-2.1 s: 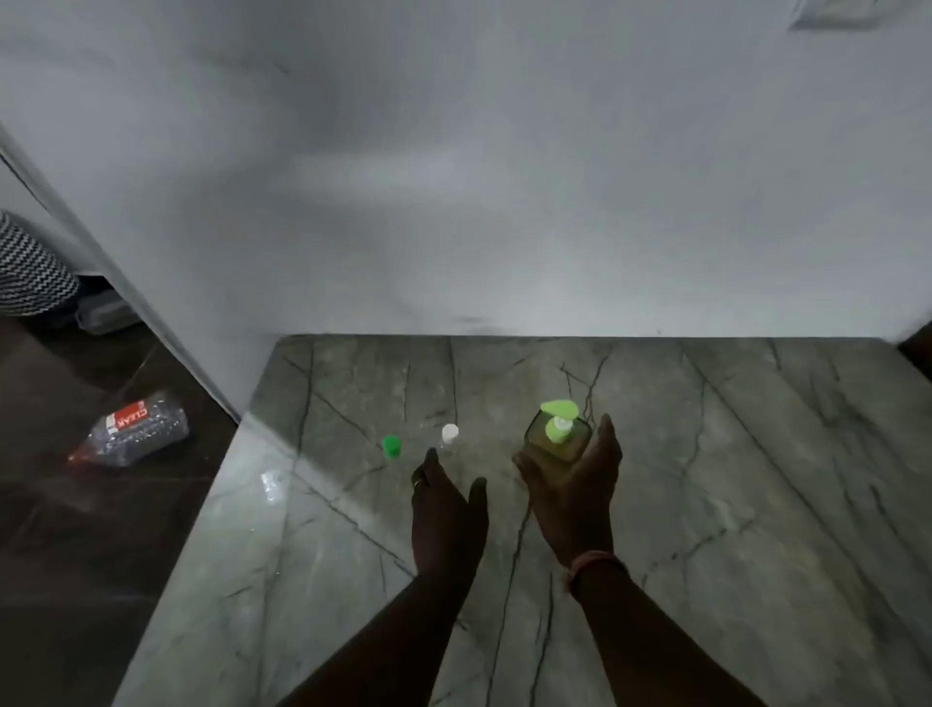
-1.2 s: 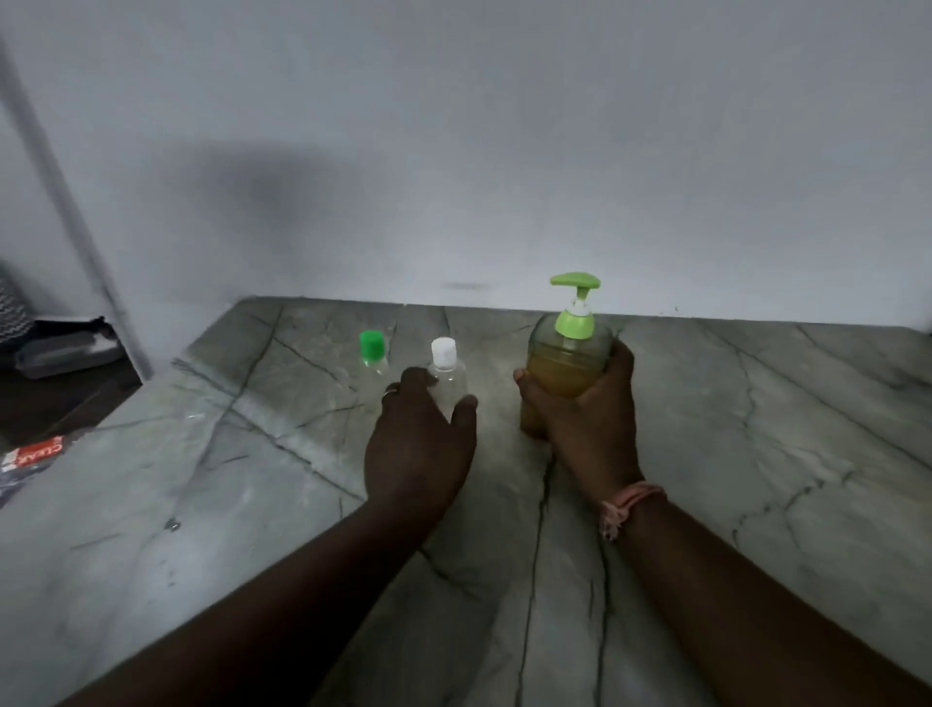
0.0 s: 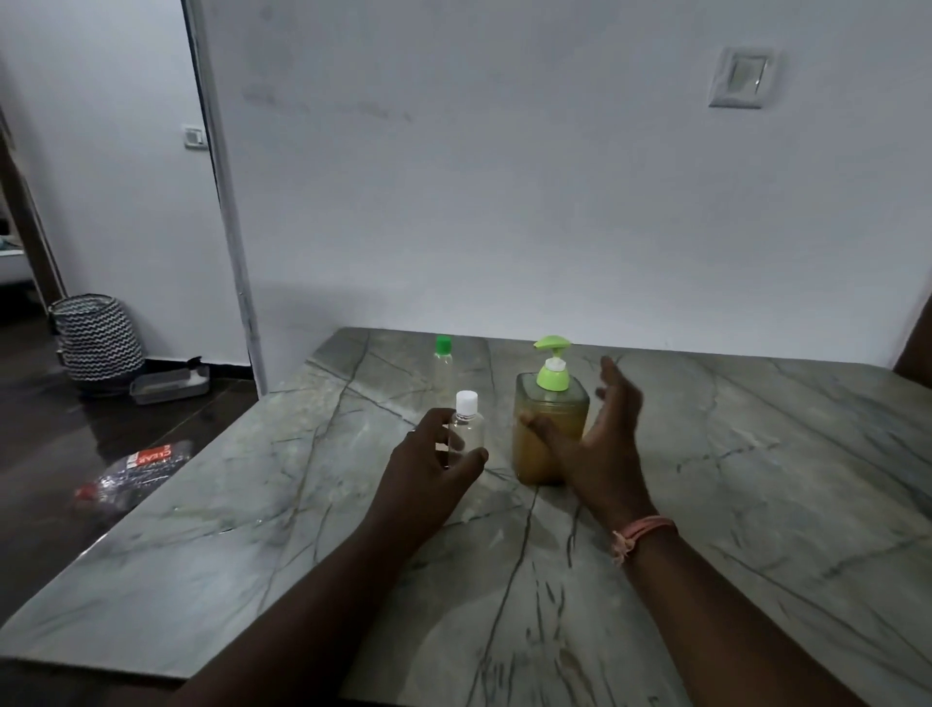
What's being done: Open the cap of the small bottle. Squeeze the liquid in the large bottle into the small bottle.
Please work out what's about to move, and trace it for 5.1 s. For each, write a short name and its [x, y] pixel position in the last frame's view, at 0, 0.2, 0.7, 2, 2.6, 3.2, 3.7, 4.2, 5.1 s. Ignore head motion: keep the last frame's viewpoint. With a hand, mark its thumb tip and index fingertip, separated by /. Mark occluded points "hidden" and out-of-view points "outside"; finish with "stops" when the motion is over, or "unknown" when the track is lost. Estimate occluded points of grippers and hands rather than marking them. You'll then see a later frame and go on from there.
small clear plastic bottle: [465, 439] [466, 437] [451, 437] [440, 432] [428, 425] [388, 405] [425, 409] [496, 397] [498, 368]
small white bottle cap: [466, 402] [472, 402] hidden [473, 406] [474, 391] [436, 432] [441, 430] hidden hidden
left hand: [484, 450]/[471, 421] [485, 450]/[469, 420] [459, 431]/[469, 432] [420, 403]/[447, 436] [401, 396]/[434, 426] [364, 388]/[395, 396] [406, 394]/[428, 397] [492, 383]/[496, 391] [506, 376]/[507, 367]
right hand: [527, 420]/[598, 362] [514, 386]/[522, 388] [459, 392]/[452, 395] [459, 399]/[459, 389] [474, 400]/[460, 376] [439, 430]/[444, 426] [498, 291]/[504, 298] [517, 309]/[517, 357] [519, 315]/[521, 345]

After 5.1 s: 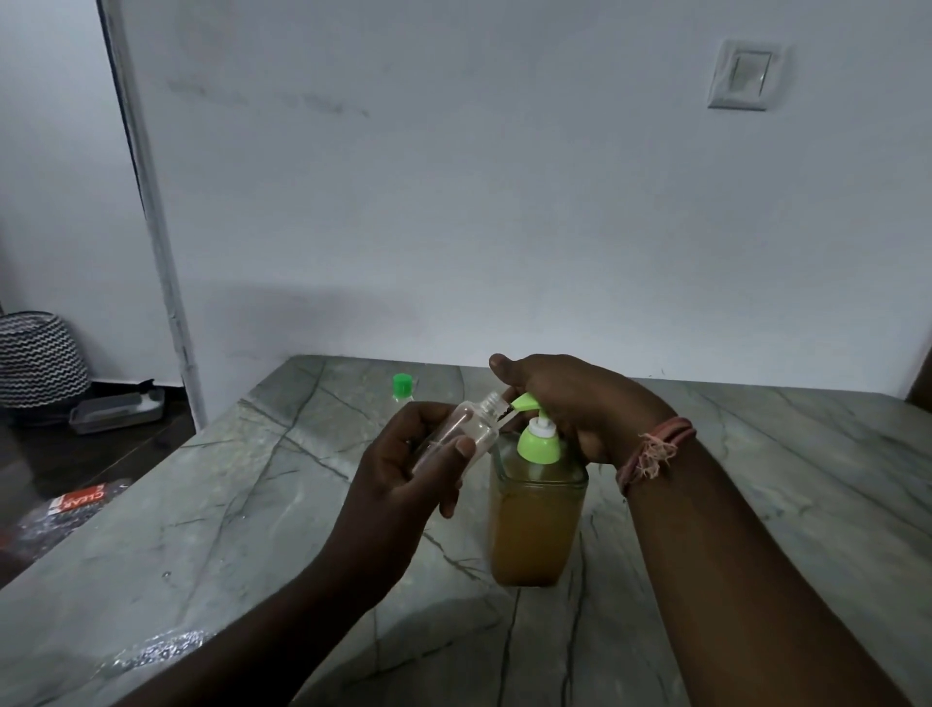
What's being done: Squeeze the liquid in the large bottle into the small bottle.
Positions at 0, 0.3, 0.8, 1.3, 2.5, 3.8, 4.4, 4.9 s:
large soap bottle with green pump: [536, 504] [533, 505] [520, 522] stops
small clear plastic bottle: [460, 436] [473, 445] [464, 457] [463, 452] [463, 454] [456, 448] [459, 456] [460, 457]
left hand: [470, 449]/[473, 430] [485, 457]/[487, 436] [474, 469]/[477, 447] [452, 456]/[478, 441] [428, 443]/[473, 443] [411, 427]/[488, 445] [426, 452]/[490, 452] [426, 456]/[488, 452]
right hand: [491, 354]/[494, 393] [487, 356]/[494, 402] [486, 377]/[488, 402] [485, 369]/[490, 407] [476, 364]/[488, 403] [473, 371]/[486, 408] [471, 365]/[483, 415] [470, 369]/[480, 413]

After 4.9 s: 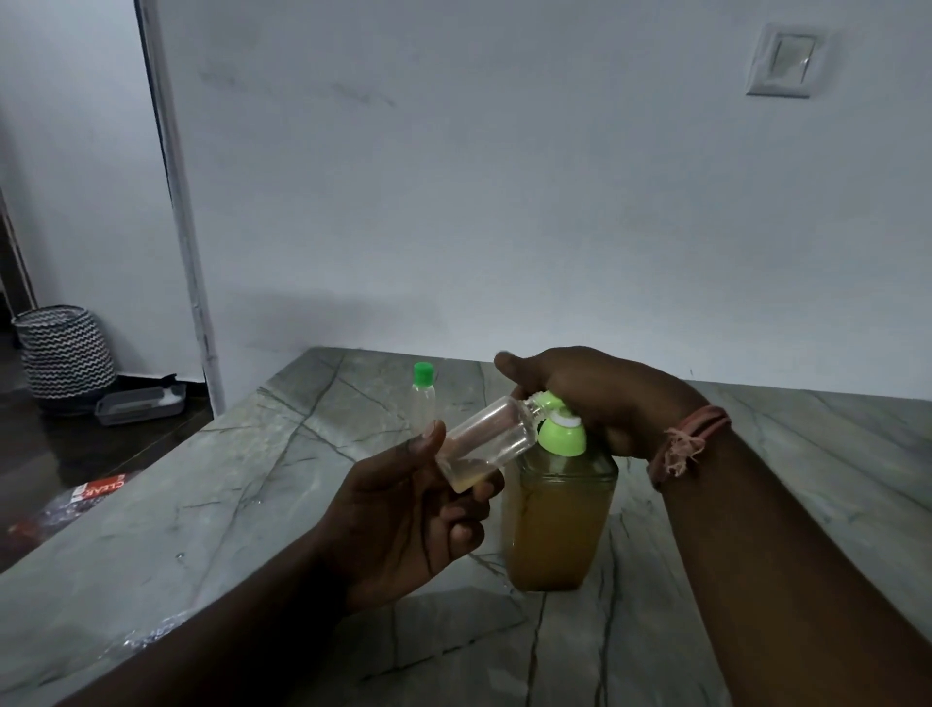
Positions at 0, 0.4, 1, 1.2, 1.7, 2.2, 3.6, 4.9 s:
right hand: [496, 351]/[505, 400] [530, 321]/[535, 395] [516, 334]/[532, 367] [503, 345]/[524, 369] [497, 353]/[527, 382] [498, 341]/[524, 366] [493, 345]/[526, 382] [499, 341]/[523, 371]

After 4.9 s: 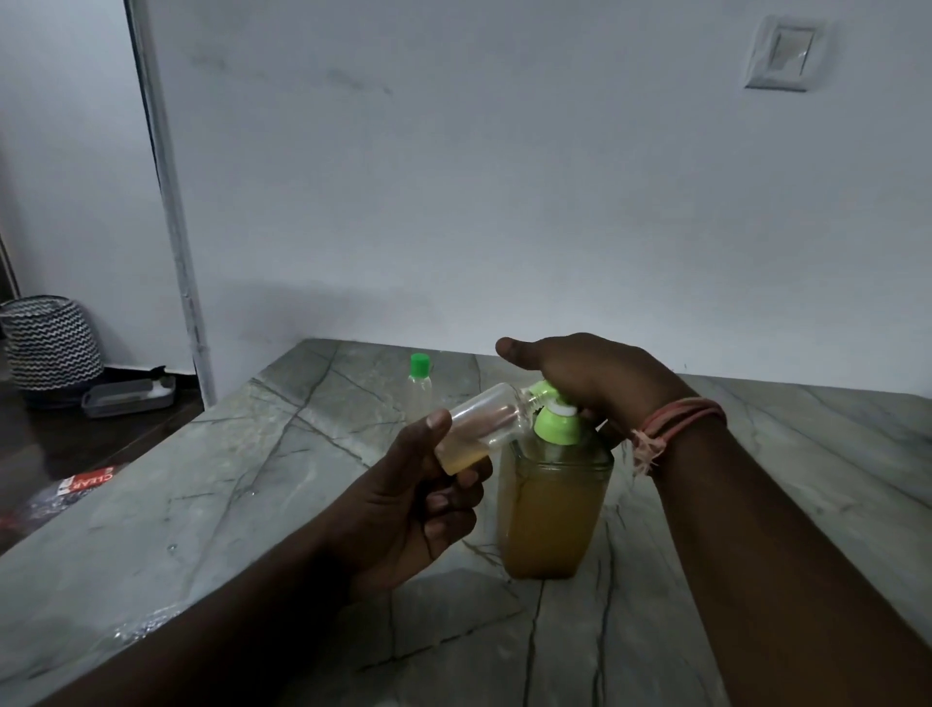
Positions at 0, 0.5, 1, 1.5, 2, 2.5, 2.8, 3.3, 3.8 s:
left hand: [450, 426]/[510, 426] [447, 427]/[507, 425] [448, 423]/[505, 421] [448, 426]/[506, 423] [448, 433]/[505, 426] [449, 424]/[504, 425] [453, 424]/[509, 421] [454, 425]/[501, 409] [452, 424]/[504, 412]
right hand: [497, 330]/[520, 361] [495, 339]/[516, 366] [488, 337]/[520, 369] [492, 337]/[517, 369] [495, 333]/[523, 363] [490, 335]/[532, 382] [535, 295]/[534, 396] [509, 303]/[531, 374] [498, 324]/[536, 379]

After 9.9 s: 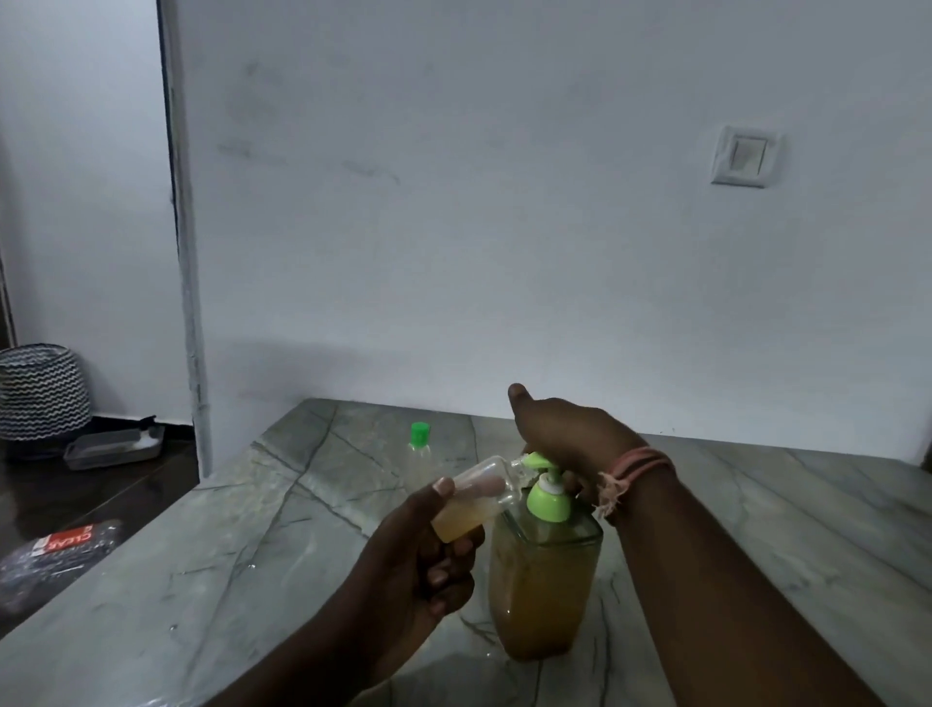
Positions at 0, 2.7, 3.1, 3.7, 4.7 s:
right hand: [524, 385]/[523, 410] [507, 411]/[521, 435] [497, 410]/[516, 428] [491, 407]/[514, 425] [492, 405]/[517, 424]

